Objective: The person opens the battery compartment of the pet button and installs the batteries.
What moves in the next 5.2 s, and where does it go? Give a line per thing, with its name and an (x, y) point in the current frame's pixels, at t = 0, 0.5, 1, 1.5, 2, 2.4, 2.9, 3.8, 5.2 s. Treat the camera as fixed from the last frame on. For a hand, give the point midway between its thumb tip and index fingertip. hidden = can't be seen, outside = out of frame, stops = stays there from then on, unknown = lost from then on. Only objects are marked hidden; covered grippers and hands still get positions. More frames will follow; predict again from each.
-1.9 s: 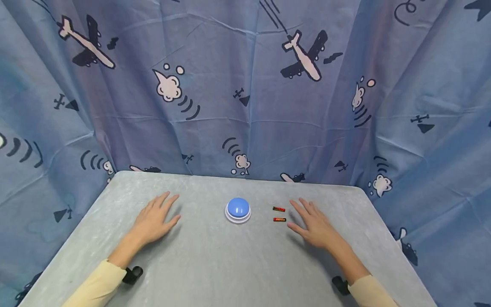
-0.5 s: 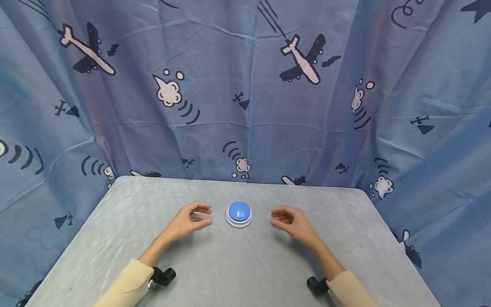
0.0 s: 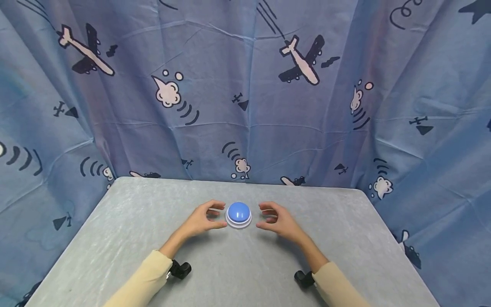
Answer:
left hand: (235, 213) (239, 212) (243, 211) (244, 212) (245, 213) (243, 214) (245, 214) (252, 216) (252, 215)
right hand: (266, 214) (256, 211) (251, 212) (251, 212) (252, 214) (250, 214) (251, 214) (253, 218) (255, 219)

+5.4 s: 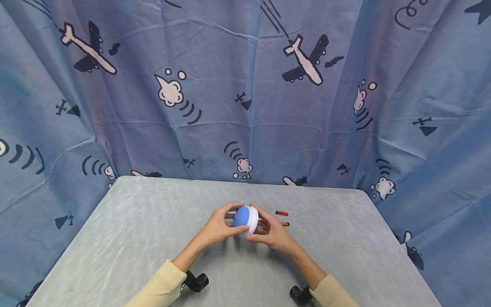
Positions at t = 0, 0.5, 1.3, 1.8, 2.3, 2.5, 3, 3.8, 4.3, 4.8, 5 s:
white battery cover: hidden hidden (254, 226) (251, 228) (249, 223) (245, 223) (240, 222) stops
left hand: (254, 215) (257, 218) (257, 218) (254, 219) (251, 218) (248, 218) (242, 216) (243, 215) stops
right hand: (257, 220) (258, 221) (259, 222) (257, 223) (256, 220) (255, 219) (251, 219) (247, 216) stops

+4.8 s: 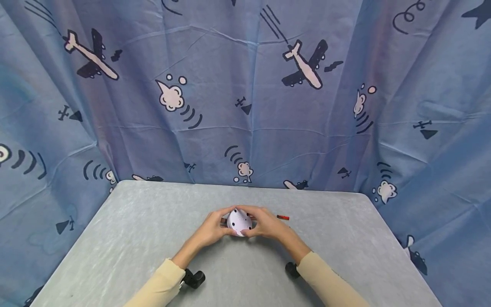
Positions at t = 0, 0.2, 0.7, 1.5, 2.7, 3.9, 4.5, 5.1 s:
white battery cover: (241, 227) (241, 226) (242, 225) (243, 225) (242, 224) (253, 219) (273, 220) (281, 229)
right hand: (247, 219) (247, 219) (248, 219) (250, 219) (250, 222) (263, 220) (284, 223) (293, 231)

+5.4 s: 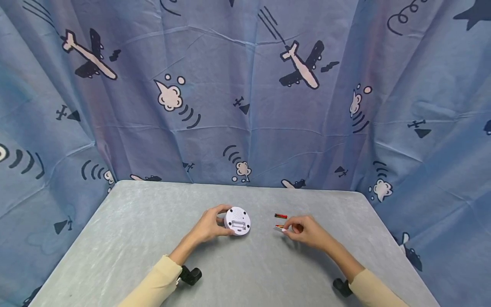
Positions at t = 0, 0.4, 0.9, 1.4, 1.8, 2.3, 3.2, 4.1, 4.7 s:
white battery cover: (281, 230) (276, 245) stops
red and black battery: (281, 216) (281, 216) (281, 216) (281, 216) (281, 216) (282, 216) (282, 215) (264, 216) (250, 216)
right hand: (292, 232) (293, 237) (299, 225) (297, 218) (292, 215) (294, 218) (294, 218) (276, 218) (263, 218)

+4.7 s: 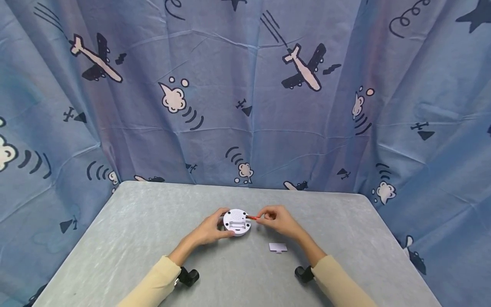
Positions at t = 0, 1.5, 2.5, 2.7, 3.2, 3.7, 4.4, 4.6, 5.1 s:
red and black battery: (252, 217) (237, 224) stops
right hand: (265, 219) (251, 224) (250, 218) (250, 218) (248, 219) (253, 215) (284, 210) (290, 212) (295, 223)

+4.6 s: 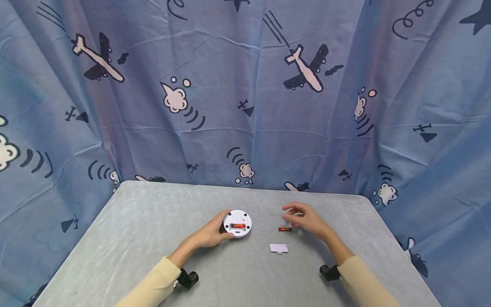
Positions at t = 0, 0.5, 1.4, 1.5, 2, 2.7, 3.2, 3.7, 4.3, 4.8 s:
red and black battery: (285, 229) (285, 229) (285, 229) (285, 229) (285, 230) (282, 223) (269, 222) (253, 223) (240, 226) (235, 228)
right hand: (291, 213) (297, 224) (294, 229) (294, 228) (295, 231) (292, 225) (279, 224) (264, 224) (250, 226) (246, 228)

